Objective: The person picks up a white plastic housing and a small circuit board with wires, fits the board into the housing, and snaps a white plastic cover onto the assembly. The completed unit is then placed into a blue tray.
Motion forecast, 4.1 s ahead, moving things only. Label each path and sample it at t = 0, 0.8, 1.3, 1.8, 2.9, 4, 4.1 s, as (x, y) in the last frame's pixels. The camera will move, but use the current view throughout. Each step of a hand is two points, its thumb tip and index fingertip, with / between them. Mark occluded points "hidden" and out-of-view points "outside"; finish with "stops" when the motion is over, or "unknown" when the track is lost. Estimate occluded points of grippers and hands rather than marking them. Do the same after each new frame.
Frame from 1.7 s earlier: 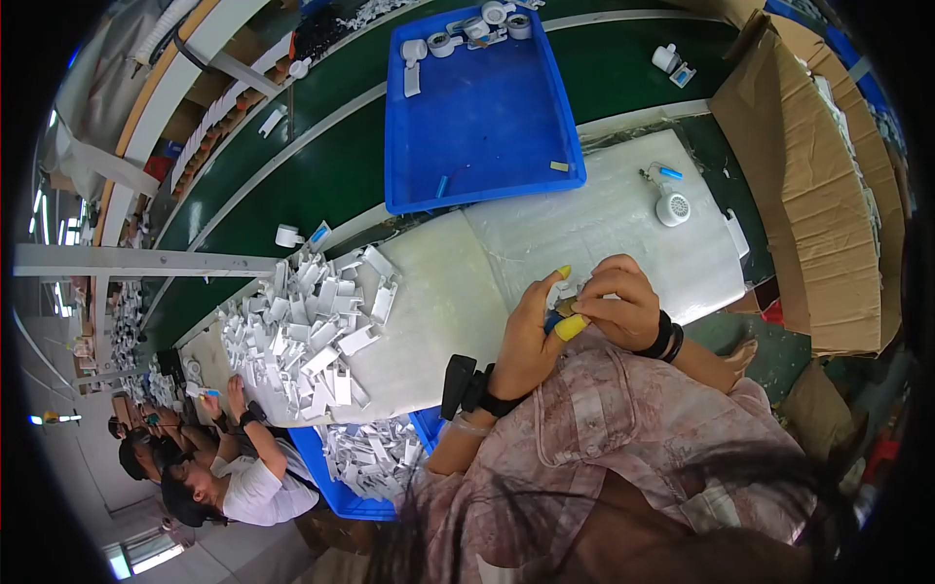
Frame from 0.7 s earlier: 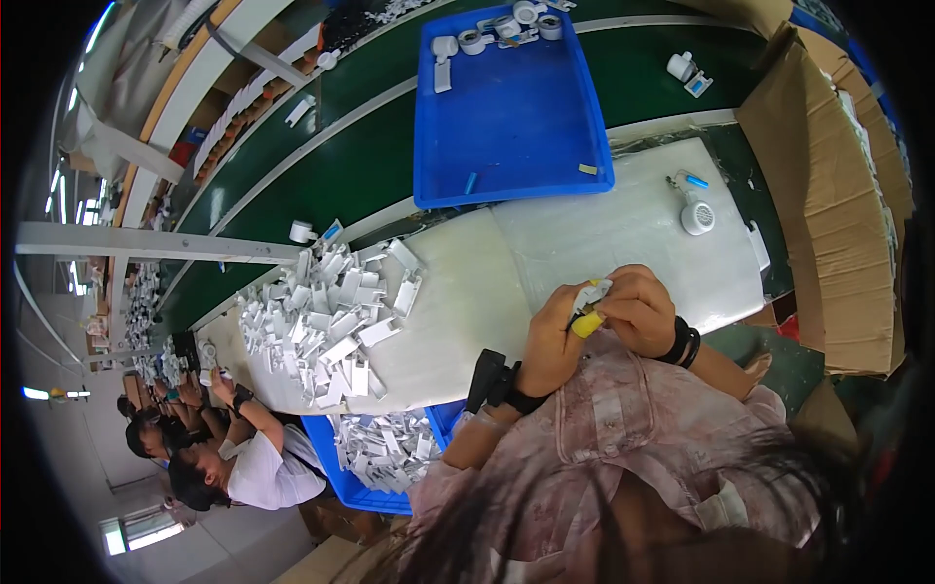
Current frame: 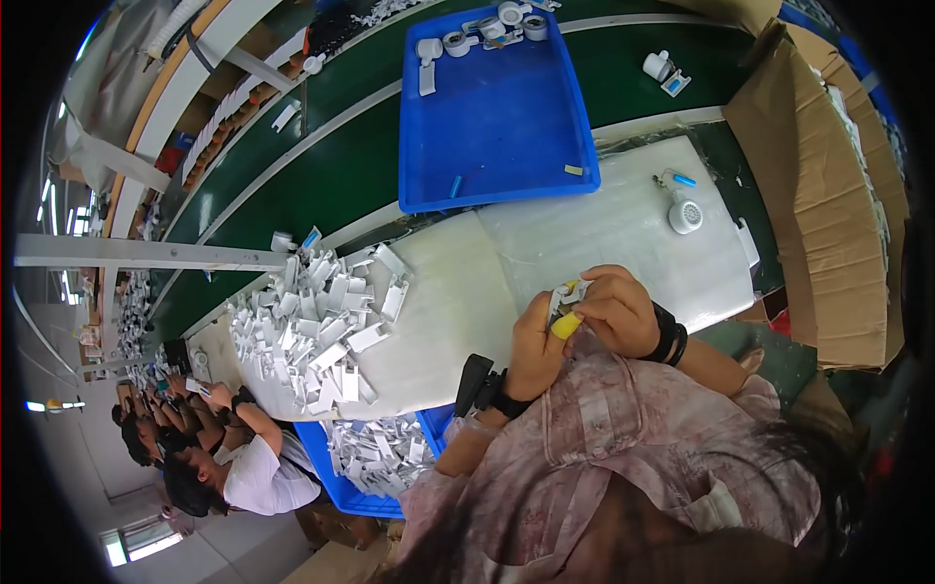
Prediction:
white plastic handheld fan assembly: (567, 299) (581, 299) (571, 332) (587, 338) (636, 310) (332, 200) (326, 200)
left hand: (570, 311)/(573, 293) (566, 311)/(570, 295) (578, 305)/(569, 287) (555, 311)/(552, 295) (559, 314)/(558, 298) (342, 218)/(327, 224) (345, 221)/(326, 226)
right hand: (583, 312)/(585, 312) (583, 309)/(582, 304) (584, 269)/(572, 265) (588, 269)/(591, 257) (589, 278)/(592, 264) (634, 111)/(637, 112) (634, 100)/(635, 100)

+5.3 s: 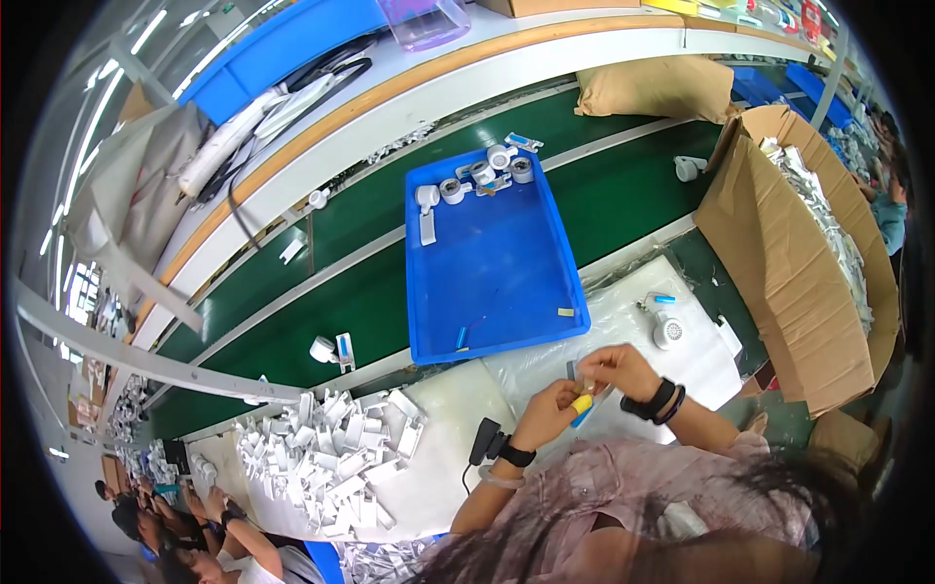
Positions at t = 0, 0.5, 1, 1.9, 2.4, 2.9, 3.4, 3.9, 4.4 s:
white plastic handheld fan assembly: (583, 391) (562, 436) (566, 453) (567, 469) (561, 471) (572, 473) stops
left hand: (578, 402)/(572, 384) (559, 445)/(552, 424) (544, 437)/(528, 412) (550, 443)/(547, 417) (547, 430)/(550, 414) (555, 447)/(562, 422) (561, 447)/(567, 425) stops
right hand: (586, 370)/(579, 370) (579, 426)/(570, 407) (574, 426)/(571, 413) (578, 442)/(578, 435) (580, 425)/(582, 417) (581, 435)/(583, 430) stops

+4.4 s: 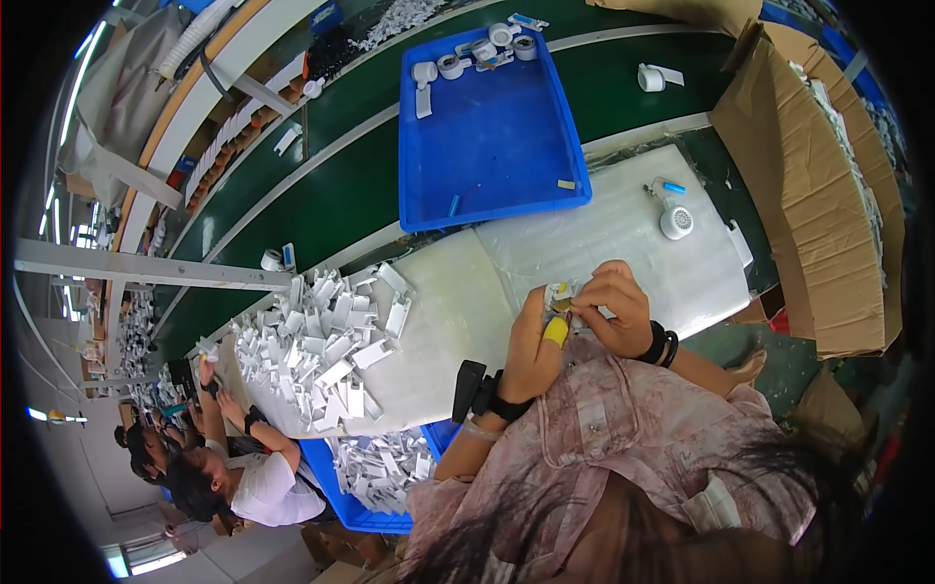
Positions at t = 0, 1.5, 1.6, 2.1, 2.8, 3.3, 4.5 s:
white plastic handheld fan assembly: (560, 305) (562, 304) (561, 302) (566, 303) (566, 306) (568, 302) (344, 220)
white plastic handheld fan assembly: (657, 77) (657, 77) (657, 77) (657, 77) (657, 77) (657, 77) (582, 81)
left hand: (554, 317)/(563, 298) (568, 314)/(571, 302) (564, 313)/(566, 301) (559, 322)/(553, 308) (558, 325)/(554, 309) (559, 319)/(554, 305) (344, 234)/(326, 239)
right hand: (576, 310)/(578, 301) (573, 284)/(573, 270) (572, 284)/(575, 269) (571, 295)/(585, 273) (574, 295)/(587, 275) (574, 290)/(586, 271) (576, 103)/(585, 87)

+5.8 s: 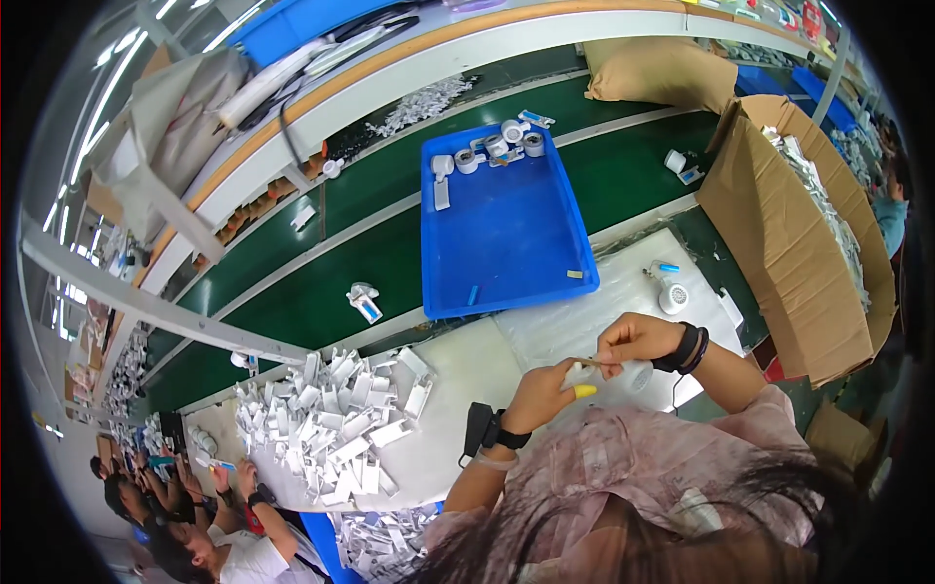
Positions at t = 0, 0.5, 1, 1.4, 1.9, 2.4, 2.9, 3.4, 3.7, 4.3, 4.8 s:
white plastic handheld fan assembly: (614, 374) (590, 440) (630, 360) (674, 306) (676, 300) (654, 319) (646, 323) (649, 318) (646, 320) (657, 319) (664, 329)
left hand: (587, 389)/(581, 360) (566, 433)/(564, 409) (580, 367)/(576, 354) (600, 357)/(598, 337) (610, 365)/(608, 341) (605, 371)/(604, 347) (603, 372)/(603, 351) (610, 367)/(607, 348) (607, 364)/(604, 353) (602, 367)/(609, 358) (604, 372)/(599, 362)
right hand: (603, 357)/(603, 371) (596, 423)/(604, 415) (608, 370)/(611, 362) (630, 353)/(632, 346) (626, 354)/(630, 345) (621, 360)/(623, 353) (617, 363)/(619, 354) (620, 361)/(622, 352) (621, 361)/(621, 352) (628, 343)/(617, 333) (621, 349)/(618, 341)

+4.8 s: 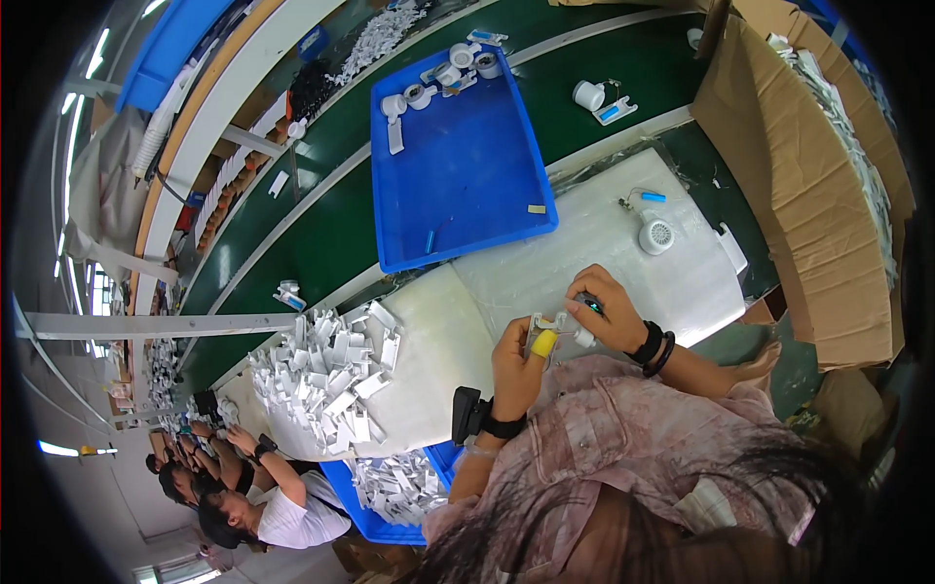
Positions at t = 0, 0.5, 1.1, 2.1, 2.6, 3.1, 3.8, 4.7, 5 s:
white plastic handheld fan assembly: (562, 327) (559, 336) (555, 339) (557, 335) (418, 319) (343, 257) (359, 271) (351, 283) (351, 285)
white plastic handheld fan assembly: (600, 102) (600, 102) (600, 102) (600, 102) (600, 102) (523, 105) (496, 120) (499, 139) (505, 138)
left hand: (548, 334)/(544, 322) (549, 340)/(546, 329) (547, 342)/(545, 330) (546, 338)/(542, 329) (394, 316)/(393, 315) (325, 257)/(329, 259) (349, 282)/(346, 279) (347, 296)/(342, 293) (345, 298)/(340, 294)
right hand: (572, 307)/(569, 297) (574, 308)/(573, 302) (568, 314)/(566, 305) (569, 314)/(569, 301) (590, 223)/(583, 212) (577, 119)/(565, 115) (578, 144)/(577, 139) (580, 161)/(581, 155) (585, 162)/(584, 157)

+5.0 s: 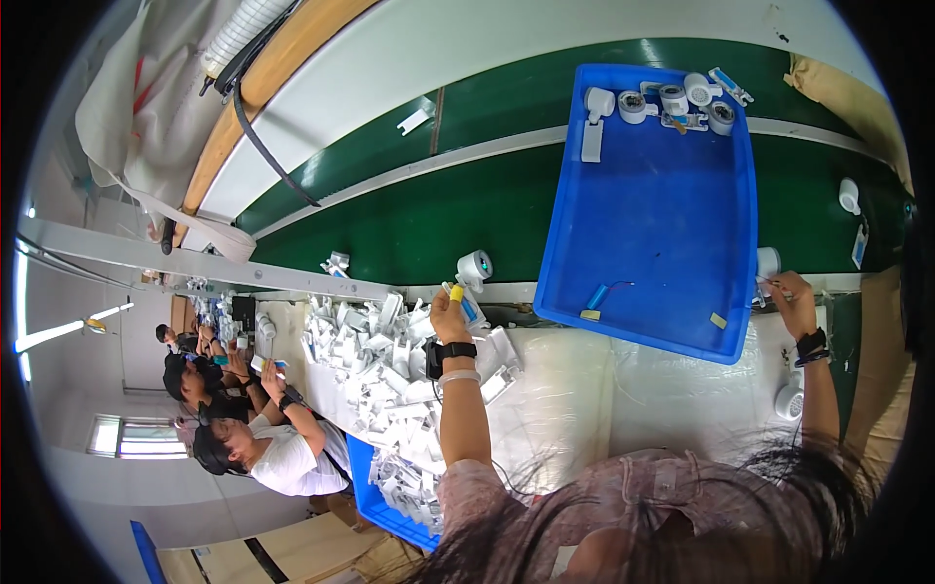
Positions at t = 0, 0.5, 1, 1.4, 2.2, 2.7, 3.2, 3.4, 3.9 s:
white plastic handheld fan assembly: (469, 283) (462, 284) (457, 286) (452, 286) (447, 289) (446, 282) (438, 265) stops
white plastic handheld fan assembly: (765, 273) (765, 272) (765, 272) (765, 271) (765, 268) (766, 266) (779, 357) (755, 464) (716, 561)
left hand: (455, 292)/(449, 284) (450, 294)/(441, 286) (446, 295)/(438, 288) (442, 295)/(436, 291) (435, 298)/(432, 293) (432, 282)/(427, 275) (665, 386)/(669, 332) (712, 443)/(730, 385) (690, 476)/(696, 446)
right hand: (771, 288)/(773, 282) (771, 290)/(772, 283) (770, 290)/(772, 284) (770, 290)/(771, 283) (770, 292)/(771, 284) (772, 289)/(774, 282) (762, 355)/(763, 359) (738, 415)/(734, 413) (713, 503)/(698, 496)

